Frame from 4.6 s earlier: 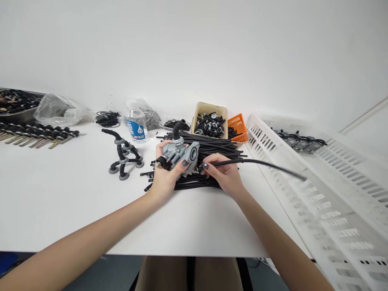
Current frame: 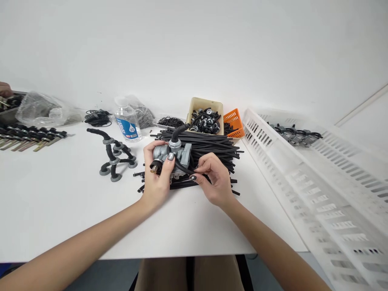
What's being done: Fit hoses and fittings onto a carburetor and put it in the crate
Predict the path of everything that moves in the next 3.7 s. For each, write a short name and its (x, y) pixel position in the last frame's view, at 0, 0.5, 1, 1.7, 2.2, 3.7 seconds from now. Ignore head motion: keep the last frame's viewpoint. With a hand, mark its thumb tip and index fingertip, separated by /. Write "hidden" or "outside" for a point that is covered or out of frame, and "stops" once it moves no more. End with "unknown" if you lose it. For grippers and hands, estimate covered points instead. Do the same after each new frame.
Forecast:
gray metal carburetor: (173, 158) (176, 157) (178, 160) (181, 163) (193, 183) (285, 53)
black rubber hose: (186, 170) (186, 169) (186, 171) (187, 170) (193, 204) hidden
right hand: (193, 174)/(198, 177) (188, 174)/(195, 143) (186, 178)/(189, 147) (187, 174)/(191, 152) (212, 155)/(209, 146) (276, 68)/(305, 36)

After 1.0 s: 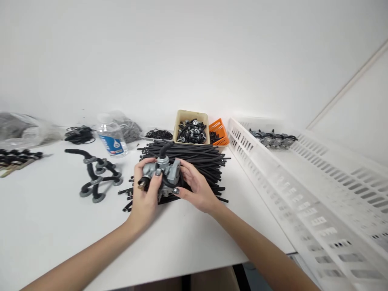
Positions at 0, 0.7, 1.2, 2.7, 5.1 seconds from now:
gray metal carburetor: (162, 175) (166, 178) (178, 197) (249, 76) hidden
black rubber hose: (170, 185) (172, 184) (179, 219) hidden hidden
right hand: (170, 192)/(174, 160) (172, 188)/(176, 165) (193, 167)/(191, 158) (243, 88)/(262, 64) (252, 144)/(253, 135)

